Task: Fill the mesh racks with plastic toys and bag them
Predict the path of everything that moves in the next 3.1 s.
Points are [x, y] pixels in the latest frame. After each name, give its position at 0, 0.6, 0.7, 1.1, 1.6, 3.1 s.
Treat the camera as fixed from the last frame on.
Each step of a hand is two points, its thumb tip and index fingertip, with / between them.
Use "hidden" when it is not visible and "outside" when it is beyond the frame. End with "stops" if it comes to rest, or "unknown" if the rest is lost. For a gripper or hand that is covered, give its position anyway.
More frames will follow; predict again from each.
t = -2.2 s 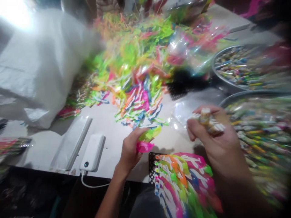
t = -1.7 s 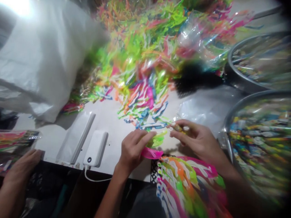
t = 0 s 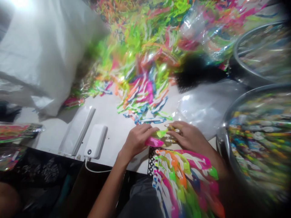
pink toy glasses: [154, 142] [154, 145] [155, 145] [155, 145] [157, 142] [156, 152]
yellow-green toy glasses: [161, 133] [161, 134] [162, 134] [162, 135] [163, 133] [163, 139]
bunch of wrapped candy sticks: [175, 129] [175, 131] [175, 131] [176, 132] [175, 131] [181, 135]

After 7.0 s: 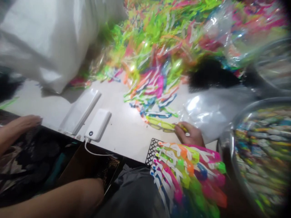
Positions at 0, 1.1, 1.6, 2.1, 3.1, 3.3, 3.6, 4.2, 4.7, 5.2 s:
pink toy glasses: hidden hidden hidden hidden [170, 134] [170, 134] [171, 133] [171, 132] [146, 113] [155, 114]
yellow-green toy glasses: [161, 124] [162, 124] [163, 122] [162, 121] [174, 123] [173, 124] [174, 121] [171, 122] [165, 127] [165, 127]
bunch of wrapped candy sticks: [184, 130] [186, 129] [186, 129] [192, 125] [194, 127] [192, 128] [187, 126] [185, 127] [200, 131] [185, 138]
right hand: [177, 126]/[177, 126] [176, 126]/[176, 125] [178, 124]/[177, 126] [184, 120]/[182, 112] [180, 120]/[177, 121] [177, 122]/[176, 124] [176, 121]/[175, 120] [176, 122]/[174, 123] [191, 123]/[186, 118] [178, 131]/[177, 130]

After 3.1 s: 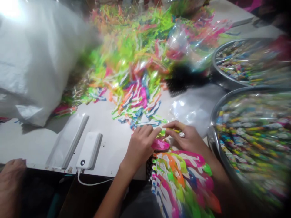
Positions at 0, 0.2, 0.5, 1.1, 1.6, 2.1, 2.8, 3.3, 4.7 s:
pink toy glasses: [160, 145] [160, 145] [161, 143] [161, 142] [132, 130] [142, 128] [159, 130] [159, 131] [154, 133]
yellow-green toy glasses: [162, 133] [161, 133] [162, 130] [160, 131] [154, 140] stops
bunch of wrapped candy sticks: [179, 133] [178, 134] [174, 132] [173, 134] [186, 135] [177, 143] [178, 132] [176, 134] hidden
left hand: [155, 136]/[161, 131] [156, 137]/[160, 131] [159, 135]/[160, 130] [161, 136]/[160, 130] [138, 127]/[135, 122] [144, 130]/[145, 127] [159, 133]/[161, 130] [159, 134]/[161, 133] [150, 124]/[149, 118]
right hand: [165, 129]/[164, 130] [164, 131]/[164, 132] [163, 130]/[163, 129] [164, 130]/[163, 131] [177, 128]/[172, 124] [169, 138]/[168, 137] [168, 128]/[164, 125] [164, 131]/[165, 130] [174, 127]/[167, 124]

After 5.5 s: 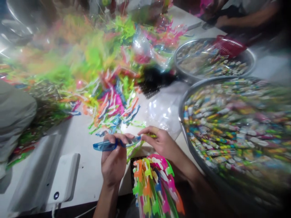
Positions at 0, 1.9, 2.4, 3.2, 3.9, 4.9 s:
blue toy glasses: [117, 144] [122, 136] [122, 136] [122, 136] hidden hidden
blue toy glasses: hidden hidden [110, 124] [63, 137] [78, 143] [105, 113]
bunch of wrapped candy sticks: [152, 135] hidden hidden hidden [154, 138] [146, 118]

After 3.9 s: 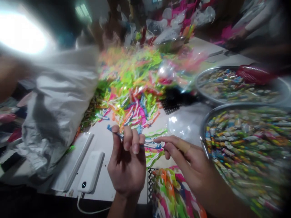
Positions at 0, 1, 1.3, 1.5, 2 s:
blue toy glasses: [132, 139] [143, 122] [153, 119] [154, 136] [155, 135]
bunch of wrapped candy sticks: [183, 147] [173, 130] [180, 141] [178, 146] hidden
left hand: [117, 134]/[118, 134] [142, 118]/[142, 111] [156, 158]/[158, 145] [151, 161]/[155, 149] [147, 162]/[151, 155]
right hand: [165, 144]/[156, 139] [160, 130]/[158, 134] [171, 135]/[168, 135] [172, 142]/[168, 139] [171, 143]/[171, 141]

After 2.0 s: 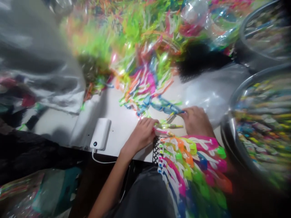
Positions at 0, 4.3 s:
blue toy glasses: [164, 105] [168, 111]
left hand: [154, 130]/[158, 124] [163, 113]/[168, 104]
right hand: [182, 114]/[181, 112] [247, 106]/[243, 122]

